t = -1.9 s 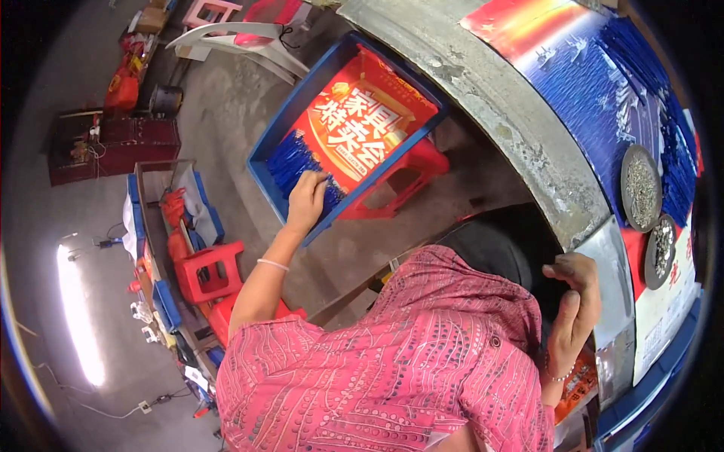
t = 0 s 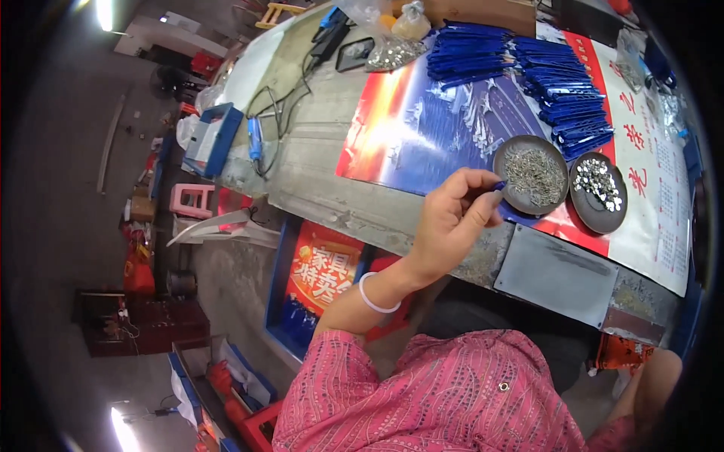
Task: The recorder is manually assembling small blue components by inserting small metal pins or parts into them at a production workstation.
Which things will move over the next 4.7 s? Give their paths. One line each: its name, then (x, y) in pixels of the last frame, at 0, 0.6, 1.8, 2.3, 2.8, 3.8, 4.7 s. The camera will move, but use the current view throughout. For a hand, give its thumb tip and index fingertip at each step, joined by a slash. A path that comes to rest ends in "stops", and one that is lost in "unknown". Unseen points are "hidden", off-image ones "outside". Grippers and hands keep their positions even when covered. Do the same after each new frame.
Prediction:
slim blue plastic component: (498, 186) (506, 268) (516, 274) (502, 283) (511, 291) (536, 294) (530, 283)
small metal pin: hidden hidden (547, 161) (543, 284) (539, 299) hidden hidden
left hand: (491, 197)/(495, 181) (500, 277)/(507, 264) (509, 278)/(516, 265) (513, 309)/(524, 298) (520, 318)/(529, 307) (531, 299)/(540, 285) (525, 288)/(534, 278)
right hand: (602, 406)/(623, 377) (555, 191)/(555, 183) (551, 161)/(551, 161) (548, 290)/(549, 281) (544, 314)/(550, 297) (616, 240)/(622, 217) (598, 244)/(602, 221)

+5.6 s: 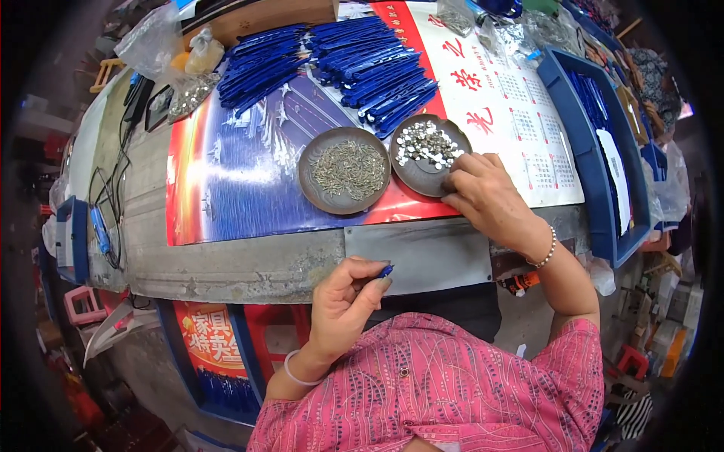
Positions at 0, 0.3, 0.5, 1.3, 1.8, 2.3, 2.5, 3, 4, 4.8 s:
slim blue plastic component: (382, 273) (391, 263) (401, 253) (408, 278) (418, 280) (413, 279) (402, 282) (410, 283) hidden (385, 239)
small round silver cap: hidden (440, 237) (414, 266) (412, 277) (420, 282) (416, 280) (415, 281) (412, 286) hidden hidden
left hand: (383, 283)/(383, 269) (387, 275)/(388, 259) (394, 270)/(398, 246) (405, 297)/(404, 277) (406, 296)/(410, 276) (398, 303)/(391, 289) (393, 301)/(383, 289) (404, 302)/(393, 285) (426, 236)/(442, 229) (413, 246)/(427, 235)
right hand: (454, 200)/(453, 184) (449, 240)/(450, 233) (425, 271)/(426, 259) (412, 286)/(417, 270) (390, 298)/(413, 285) (411, 279)/(467, 212) (405, 260)/(449, 199) (411, 278)/(459, 213) (505, 243)/(510, 239) (483, 263)/(489, 253)

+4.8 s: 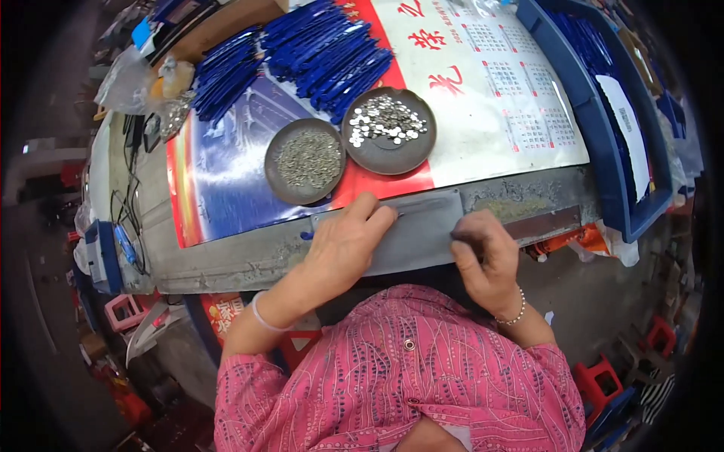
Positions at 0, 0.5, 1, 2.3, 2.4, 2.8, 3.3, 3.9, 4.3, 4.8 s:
slim blue plastic component: (351, 225) (377, 255) (374, 263) (368, 266) (367, 267) (362, 271) hidden hidden hidden hidden
left hand: (381, 228)/(394, 216) (368, 279)/(362, 256) (369, 285)/(364, 271) (361, 282)/(354, 263) (362, 285)/(356, 266) (354, 288)/(350, 271) (247, 350)/(244, 346) (237, 362)/(234, 358) (226, 237)/(222, 224) (254, 92)/(248, 85)
right hand: (453, 244)/(459, 233) (371, 262)/(383, 255) (365, 268)/(378, 260) (369, 272)/(376, 265) (369, 272)/(377, 267) (363, 274)/(364, 272) (329, 311)/(337, 289) (341, 300)/(353, 285) (411, 246)/(410, 237) (426, 243)/(428, 237)

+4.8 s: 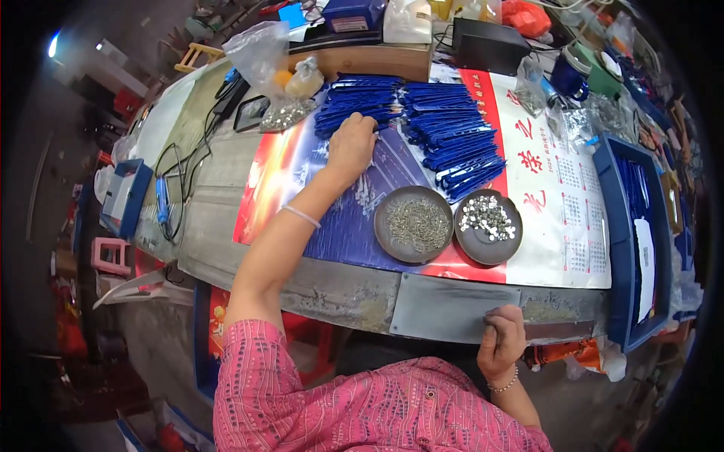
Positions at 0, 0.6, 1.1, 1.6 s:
slim blue plastic component: hidden (363, 152) (363, 302) (368, 308)
left hand: (376, 135)/(373, 126) (365, 158)/(359, 152) (362, 292)/(367, 280) (368, 296)/(373, 287)
right hand: (488, 323)/(490, 319) (486, 313)/(492, 304) (427, 222)/(428, 213) (427, 203)/(435, 198)

